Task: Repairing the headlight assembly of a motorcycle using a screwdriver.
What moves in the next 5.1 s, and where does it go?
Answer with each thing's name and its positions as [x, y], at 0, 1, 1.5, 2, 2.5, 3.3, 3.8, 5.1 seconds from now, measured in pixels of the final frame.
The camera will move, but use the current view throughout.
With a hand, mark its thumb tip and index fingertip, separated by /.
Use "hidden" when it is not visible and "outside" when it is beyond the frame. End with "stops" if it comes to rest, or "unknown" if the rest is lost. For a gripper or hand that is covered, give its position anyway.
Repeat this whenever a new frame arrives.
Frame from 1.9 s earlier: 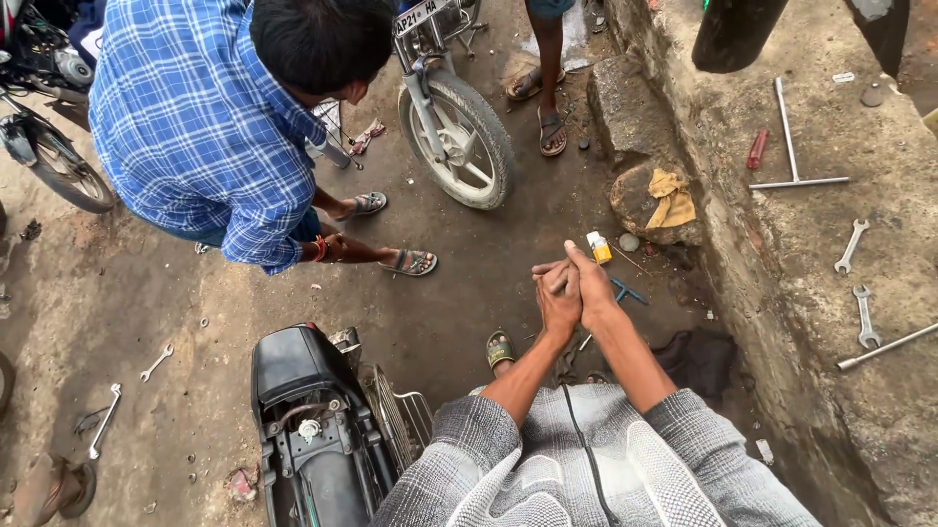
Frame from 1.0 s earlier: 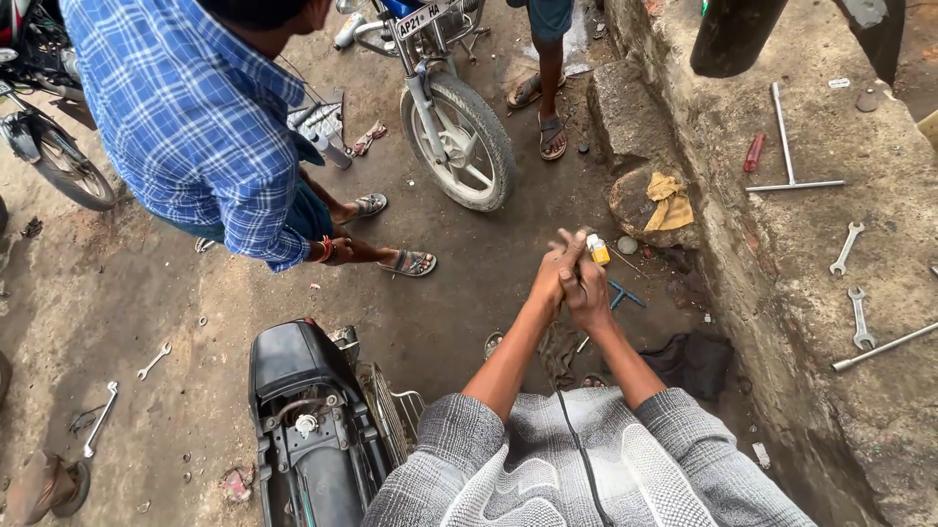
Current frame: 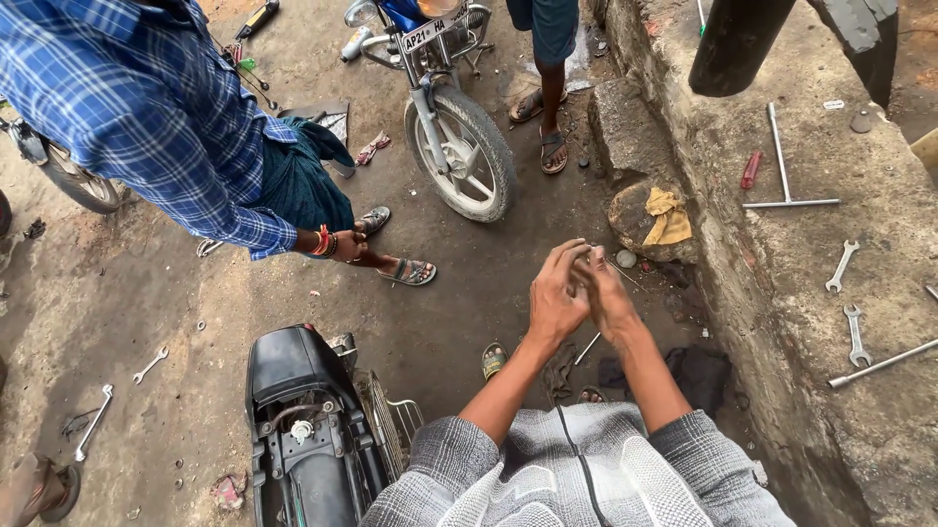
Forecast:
left hand: [582, 280]/[586, 253] [598, 285]/[609, 257] [582, 272]/[578, 279] [561, 269]/[570, 263] [562, 267]/[554, 285] [511, 270]/[546, 265] [518, 273]/[550, 283] [530, 288]/[535, 288]
right hand: [601, 251]/[568, 250] [632, 253]/[567, 254] [580, 285]/[520, 279] [598, 254]/[533, 261] [577, 266]/[518, 274] [520, 297]/[500, 257] [542, 270]/[513, 245] [533, 274]/[528, 265]

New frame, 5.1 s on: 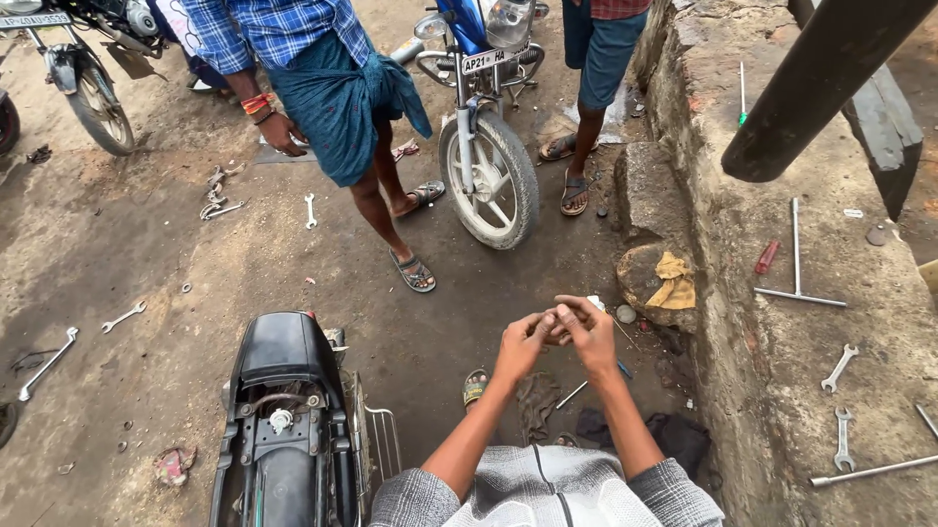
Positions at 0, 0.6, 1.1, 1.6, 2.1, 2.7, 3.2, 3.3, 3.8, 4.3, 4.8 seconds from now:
left hand: [551, 321]/[554, 322] [557, 343]/[560, 345] [530, 317]/[532, 313] [580, 335]/[591, 327] [548, 322]/[544, 301] [602, 364]/[603, 331] [560, 328]/[560, 309] [550, 332]/[543, 303] [547, 333]/[553, 325] [569, 340]/[565, 327] [613, 345]/[600, 312]
right hand: [560, 309]/[554, 299] [549, 308]/[523, 325] [541, 313]/[527, 311] [551, 324]/[522, 340] [537, 313]/[522, 335] [550, 323]/[515, 335] [554, 312]/[545, 306] [561, 302]/[560, 292] [497, 345]/[489, 312] [568, 303]/[560, 299] [589, 318]/[538, 323]

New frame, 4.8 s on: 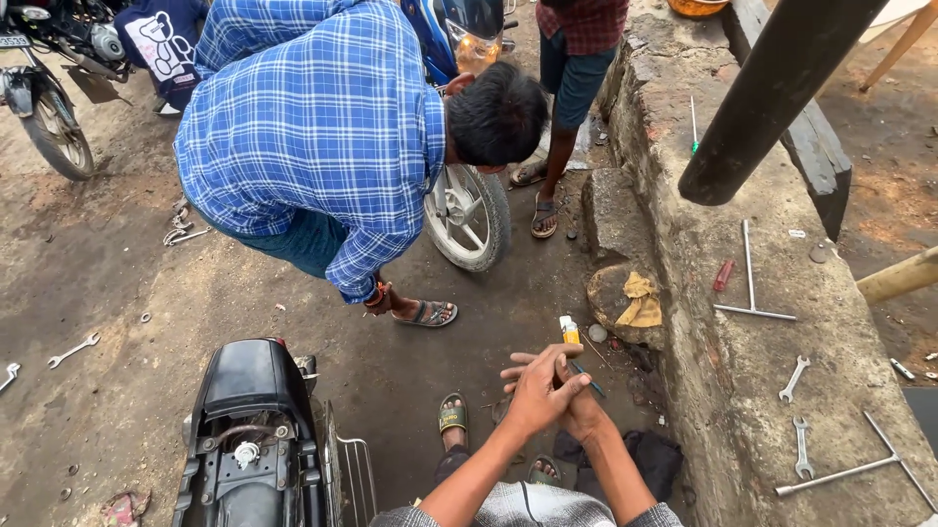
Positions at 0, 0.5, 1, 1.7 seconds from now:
left hand: [590, 381]/[576, 346] [560, 369]/[545, 360] [560, 367]/[542, 336] [563, 380]/[563, 369]
right hand: [566, 353]/[516, 358] [539, 364]/[521, 371] [542, 358]/[525, 341] [560, 349]/[545, 384]

